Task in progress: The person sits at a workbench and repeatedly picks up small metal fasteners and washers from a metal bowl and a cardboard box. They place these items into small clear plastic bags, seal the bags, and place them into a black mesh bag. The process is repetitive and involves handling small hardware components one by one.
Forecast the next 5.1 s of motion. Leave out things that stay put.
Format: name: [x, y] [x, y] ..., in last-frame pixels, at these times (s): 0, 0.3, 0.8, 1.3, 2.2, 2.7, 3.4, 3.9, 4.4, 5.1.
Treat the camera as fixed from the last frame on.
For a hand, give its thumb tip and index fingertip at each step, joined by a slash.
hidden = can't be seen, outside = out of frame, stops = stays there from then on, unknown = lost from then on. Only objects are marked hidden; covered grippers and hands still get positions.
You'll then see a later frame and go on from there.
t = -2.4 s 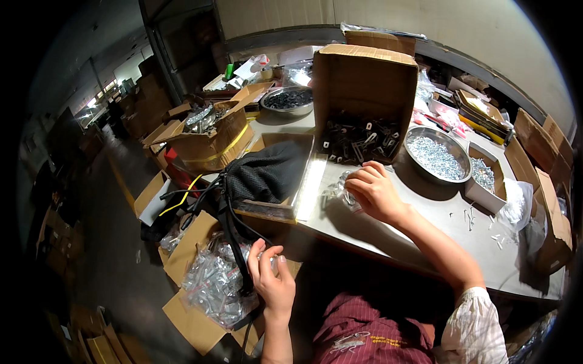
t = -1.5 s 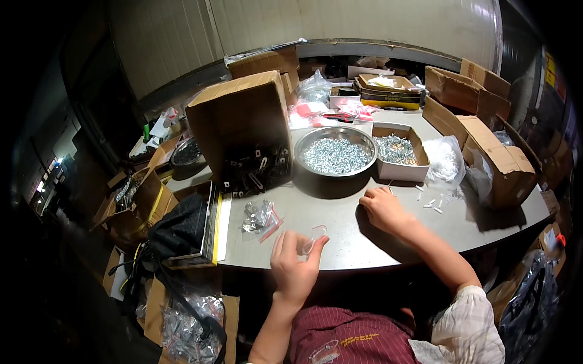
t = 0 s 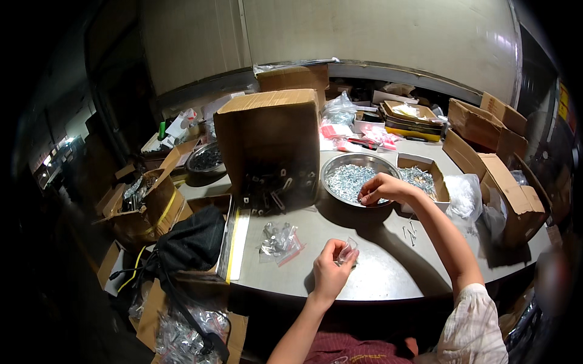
small clear zip bag of hardware: [346, 254] [347, 253] [347, 262] [354, 258] [369, 264] [393, 285] [416, 271] [419, 271] [413, 272] [411, 273]
pinch of small silver screws: [363, 197] [370, 190] [371, 242] hidden hidden hidden hidden hidden hidden hidden
white plastic wall plugs: hidden hidden [452, 242] [452, 242] [452, 242] [452, 242] [452, 242] [435, 238] [443, 249] hidden
left hand: [356, 251]/[347, 248] [355, 250]/[346, 244] [352, 254]/[349, 250] [360, 258]/[354, 250] [383, 264]/[378, 260] [403, 269]/[403, 264] [428, 277]/[424, 267] [430, 275]/[426, 270] [428, 273]/[421, 268] [423, 273]/[420, 271]
right hand: [364, 203]/[363, 202] [371, 190]/[367, 188] [376, 243]/[371, 239] [373, 251]/[367, 243] [413, 238]/[416, 234] [421, 247]/[421, 241] [456, 239]/[455, 231] [434, 247]/[435, 244] [444, 257]/[443, 247] [454, 268]/[454, 262]

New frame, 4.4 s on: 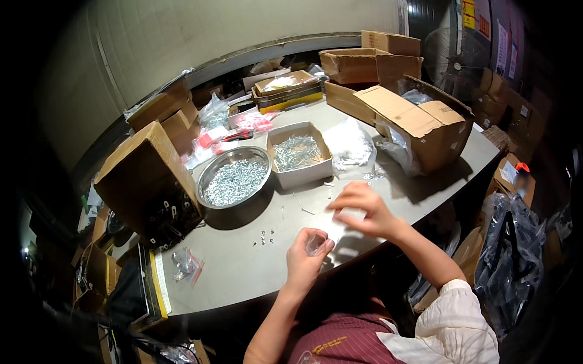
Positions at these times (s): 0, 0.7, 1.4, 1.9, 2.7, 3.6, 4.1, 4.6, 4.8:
small clear zip bag of hardware: [315, 245] [315, 246] [318, 250] [321, 253] [271, 287] hidden hidden hidden hidden
small clear zip bag of hardware: hidden hidden hidden hidden hidden [197, 253] [236, 273] [244, 277] [240, 283]
left hand: [332, 240]/[324, 237] [328, 242]/[325, 240] [332, 247]/[328, 244] [332, 248]/[328, 242] [260, 276]/[257, 276] outside/[169, 362] [218, 287]/[199, 271] [222, 279]/[219, 274] [229, 281]/[222, 288]
right hand: [340, 219]/[334, 209] [371, 220]/[367, 214] [355, 245]/[349, 241] [336, 249]/[322, 244] [272, 280]/[268, 269] [195, 240]/[193, 240] [221, 269]/[217, 267] [248, 191]/[246, 186] [272, 220]/[262, 219]

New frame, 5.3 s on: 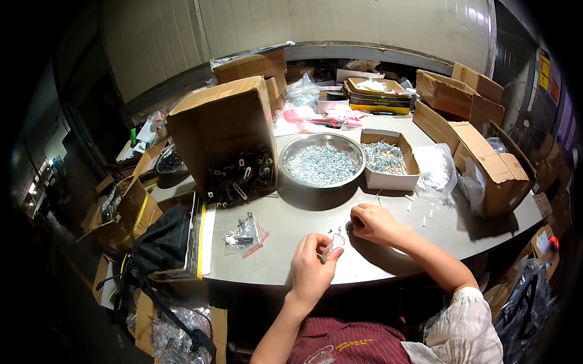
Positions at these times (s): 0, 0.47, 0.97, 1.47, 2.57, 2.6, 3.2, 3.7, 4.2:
small clear zip bag of hardware: [332, 247] [334, 248] [341, 247] [353, 250] [373, 252] [373, 252] [379, 253] [374, 256] [364, 253]
long silver screws: [379, 199] [379, 199] [377, 210] [370, 215] hidden hidden hidden hidden hidden
left hand: [339, 251]/[326, 244] [346, 249]/[334, 239] [351, 254]/[341, 242] [366, 254]/[356, 241] [388, 255]/[382, 244] [389, 256]/[383, 244] [395, 256]/[389, 244] [391, 254]/[387, 244] [385, 249]/[381, 241]
right hand: [356, 225]/[359, 222] [358, 237]/[351, 227] [381, 213]/[386, 210] [374, 225]/[376, 219] [417, 224]/[422, 222] [417, 225]/[422, 223] [428, 219]/[425, 210] [423, 243]/[421, 231] [408, 283]/[405, 274]

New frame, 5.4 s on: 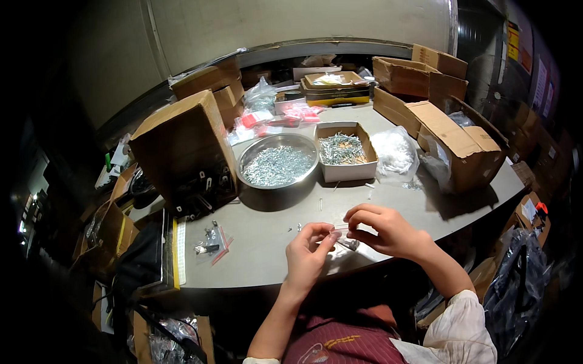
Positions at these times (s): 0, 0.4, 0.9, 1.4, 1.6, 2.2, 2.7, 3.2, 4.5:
small clear zip bag of hardware: [343, 239] [313, 250] [226, 316] hidden hidden hidden hidden hidden hidden
small clear zip bag of hardware: hidden [218, 246] [218, 246] [218, 246] [216, 240] [248, 291] [257, 251] [278, 246] [305, 248]
left hand: [333, 234]/[332, 228] [297, 246]/[297, 243] [206, 313]/[205, 311] [166, 355]/[153, 352] [180, 350]/[165, 346] [253, 279]/[249, 263] [265, 248]/[258, 251] [290, 247]/[277, 242] [321, 249]/[312, 238]
right hand: [352, 235]/[355, 228] [320, 246]/[322, 236] [241, 306]/[234, 301] [233, 226]/[242, 216] [230, 226]/[235, 219] [272, 267]/[256, 265] [319, 227]/[308, 218] [312, 222]/[304, 220] [337, 215]/[338, 209]

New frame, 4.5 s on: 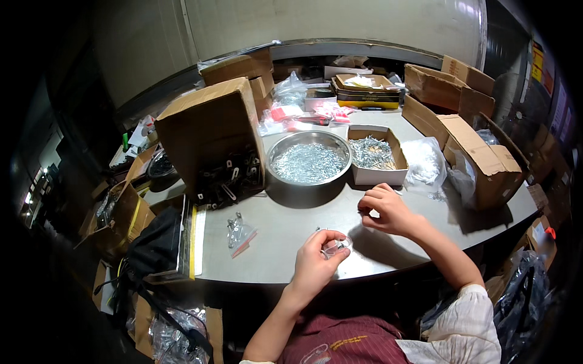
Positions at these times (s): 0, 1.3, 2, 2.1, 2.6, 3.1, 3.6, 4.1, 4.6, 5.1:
small clear zip bag of hardware: [334, 248] [374, 241] [374, 243] [372, 243] [369, 243] [372, 243] [378, 246] [376, 247] [273, 293] [147, 331]
small metal washers: hidden hidden [418, 217] [420, 217] [398, 247] [399, 268] [378, 239] hidden hidden hidden
left hand: [347, 251]/[339, 239] [380, 248]/[377, 235] [381, 248]/[377, 239] [380, 248]/[376, 238] [375, 247]/[371, 239] [376, 246]/[373, 238] [384, 250]/[381, 237] [369, 239]/[365, 233] [268, 274]/[268, 275] [148, 335]/[150, 336]
right hand: [365, 219]/[366, 212] [389, 238]/[387, 225] [429, 224]/[420, 213] [432, 223]/[424, 212] [401, 258]/[400, 246] [407, 271]/[402, 267] [393, 244]/[384, 239] [382, 238]/[387, 231] [291, 275]/[286, 266] [242, 262]/[247, 259]

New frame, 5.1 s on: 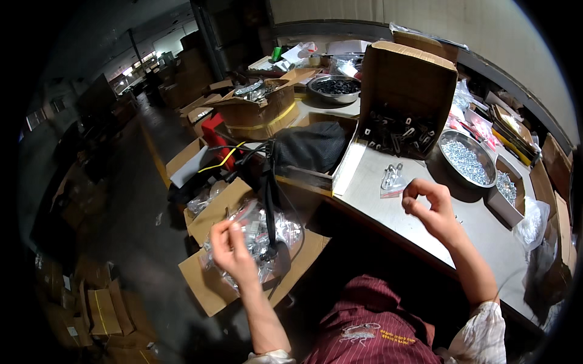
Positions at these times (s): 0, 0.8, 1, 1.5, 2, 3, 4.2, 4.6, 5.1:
small clear zip bag of hardware: [393, 184] [391, 177] [403, 178] [436, 214] [442, 221] [449, 225] [455, 229] [450, 225] [462, 229]
long silver screws: hidden hidden hidden hidden hidden hidden [497, 197] [496, 192] [484, 218]
left hand: [238, 223]/[239, 225] [245, 237]/[246, 231] [299, 222]/[302, 216] [427, 212]/[434, 199] [447, 218]/[436, 215] [454, 232]/[447, 219] [460, 237]/[459, 224] [457, 234]/[456, 222] [466, 237]/[466, 224]
right hand: [406, 203]/[408, 204] [401, 190]/[395, 178] [413, 169]/[408, 162] [451, 206]/[448, 187] [450, 225]/[451, 224] [465, 228]/[462, 228] [491, 200]/[498, 199] [497, 190]/[498, 187] [489, 215]/[491, 207]

